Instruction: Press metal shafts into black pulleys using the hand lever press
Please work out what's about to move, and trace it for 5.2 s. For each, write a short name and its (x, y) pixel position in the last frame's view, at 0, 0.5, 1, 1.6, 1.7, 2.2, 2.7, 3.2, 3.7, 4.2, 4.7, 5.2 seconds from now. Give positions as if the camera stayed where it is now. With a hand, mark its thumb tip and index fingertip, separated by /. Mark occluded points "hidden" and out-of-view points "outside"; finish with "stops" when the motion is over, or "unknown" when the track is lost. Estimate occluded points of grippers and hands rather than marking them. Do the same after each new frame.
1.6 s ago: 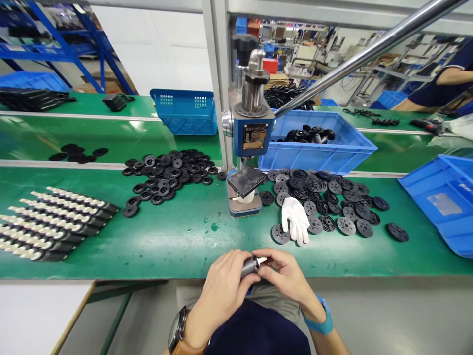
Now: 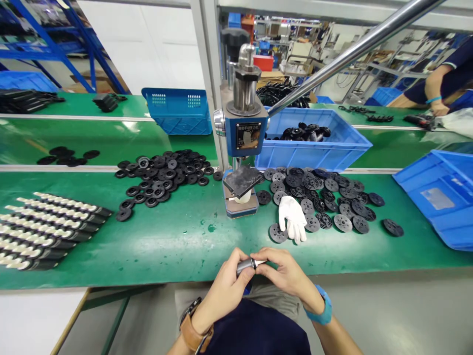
metal shaft with white tip: (246, 265) (245, 256) (239, 257) (238, 264) (240, 265) (238, 266) (239, 270) (235, 274) (186, 268) (179, 267) (213, 257) hidden
large black pulley disc: (278, 233) (278, 233) (271, 237) (268, 248) (263, 251) (257, 259) (247, 270) (239, 276) (189, 261) (174, 267) (210, 257) (233, 263)
small black pulley wheel: (203, 181) (203, 181) (203, 181) (203, 181) (203, 181) (203, 181) (203, 181) (203, 181) (203, 181) (211, 202) (226, 243) (240, 265)
left hand: (252, 264)/(247, 270) (242, 252)/(246, 256) (238, 246)/(249, 252) (246, 255)/(247, 265) (249, 257)/(249, 265) (248, 260)/(249, 265) (240, 274)/(245, 269) (230, 279)/(238, 276) (191, 267)/(195, 257) (180, 270)/(185, 254) (216, 259)/(216, 247) (241, 268)/(235, 259)
right hand: (255, 267)/(248, 259) (267, 247)/(264, 238) (271, 246)/(271, 240) (274, 250)/(269, 236) (272, 253)/(261, 241) (263, 278)/(258, 241) (249, 289)/(242, 247) (243, 293)/(234, 252) (205, 225)/(202, 214) (192, 194)/(196, 187) (222, 253)/(219, 228) (226, 283)/(238, 250)

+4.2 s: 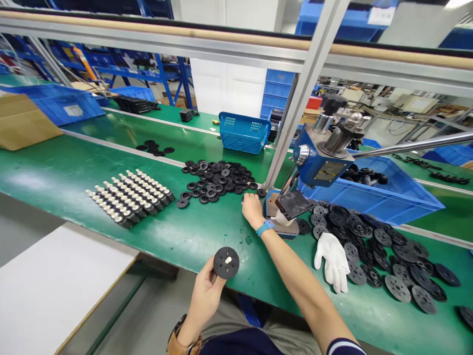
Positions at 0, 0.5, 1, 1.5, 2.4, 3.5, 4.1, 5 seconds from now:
metal shaft with white tip: (225, 264) (256, 267) hidden hidden hidden (289, 296) (289, 296) hidden
large black pulley disc: (226, 262) (257, 265) (286, 278) (292, 285) (290, 287) (307, 295) (305, 296) (290, 295)
small black pulley wheel: (258, 213) (279, 257) (293, 284) (292, 292) (288, 295) (308, 296) (304, 296) (290, 301)
left hand: (230, 267)/(228, 254) (260, 270)/(258, 258) (287, 288)/(278, 277) (291, 294)/(283, 284) (289, 291)/(279, 287) (290, 302)/(297, 290) (289, 300)/(295, 291) (292, 302)/(283, 297)
right hand: (238, 202)/(241, 197) (275, 265)/(277, 240) (280, 296)/(292, 268) (284, 306)/(298, 276) (279, 310)/(296, 275) (329, 282)/(289, 263) (318, 280)/(285, 263) (280, 322)/(289, 274)

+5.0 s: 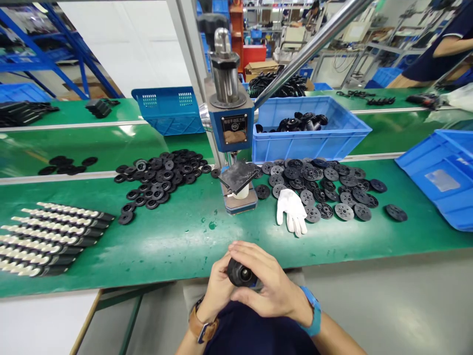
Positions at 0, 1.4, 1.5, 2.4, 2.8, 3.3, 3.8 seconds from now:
right hand: (233, 300)/(230, 256) (233, 287)/(228, 264) (233, 287)/(228, 264) (234, 286)/(228, 265) (234, 285)/(229, 263) (235, 286)/(230, 263) (238, 285)/(235, 260)

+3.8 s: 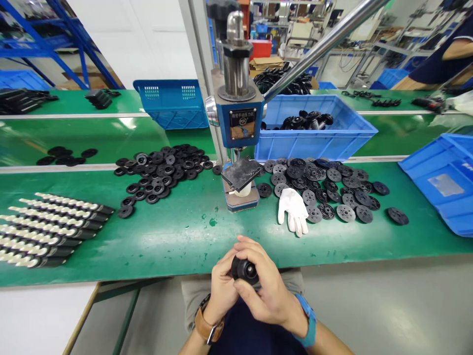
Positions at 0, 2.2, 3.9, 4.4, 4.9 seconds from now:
large black pulley disc: (241, 268) (238, 173) stops
press lever with red knob: (324, 48) (367, 35) hidden (308, 164) (341, 111)
left hand: (247, 265)/(252, 261) (243, 163)/(244, 165) (244, 164)/(247, 162) stops

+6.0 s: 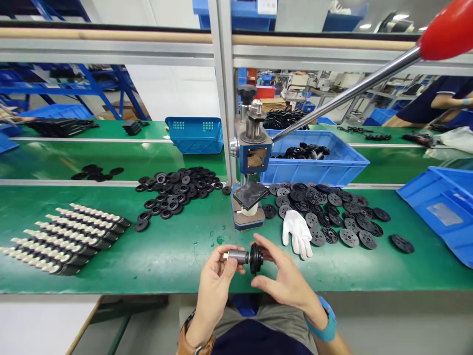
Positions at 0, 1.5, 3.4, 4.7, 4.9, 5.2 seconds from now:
metal shaft with white tip: (237, 256) (252, 269) hidden hidden hidden hidden
large black pulley disc: (253, 258) (267, 262) hidden hidden hidden hidden
small black pulley wheel: (259, 258) (272, 260) hidden hidden hidden hidden
metal shaft with white tip: hidden hidden (146, 252) (254, 279) stops
left hand: (234, 254)/(236, 250) (247, 276)/(248, 262) (138, 256)/(142, 257) (259, 286)/(255, 279) (258, 286)/(254, 282) (258, 287)/(253, 289)
right hand: (251, 281)/(254, 236) (264, 269)/(260, 252) (257, 277)/(253, 270) (261, 279)/(255, 271) stops

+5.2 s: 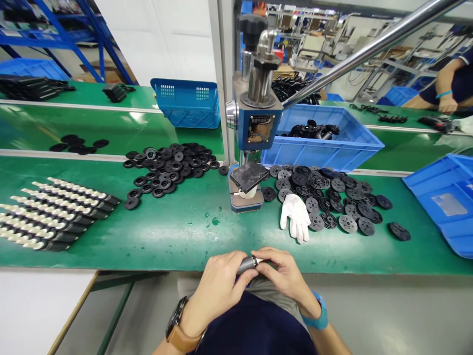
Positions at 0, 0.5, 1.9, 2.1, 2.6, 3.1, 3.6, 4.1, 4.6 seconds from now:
metal shaft with white tip: (248, 263) (248, 266) (252, 249) (247, 252) (245, 259) (245, 264) (248, 266) (248, 274) (245, 271)
large black pulley disc: (316, 222) (316, 222) (316, 224) (328, 220) (268, 250) (270, 257) (260, 262) (259, 272) (255, 269)
left hand: (253, 269)/(248, 271) (252, 270)/(248, 272) (253, 251)/(255, 259) (254, 253)/(255, 258) (252, 261)/(252, 259) (253, 268)/(251, 270) (252, 262)/(247, 281) (256, 269)/(248, 287) (253, 266)/(248, 285)
right hand: (257, 265)/(249, 256) (254, 268)/(246, 260) (311, 225)/(314, 221) (316, 223)/(325, 213) (275, 259)/(262, 237) (278, 275)/(264, 240) (265, 288)/(254, 247) (260, 297)/(248, 254) (257, 295)/(245, 253)

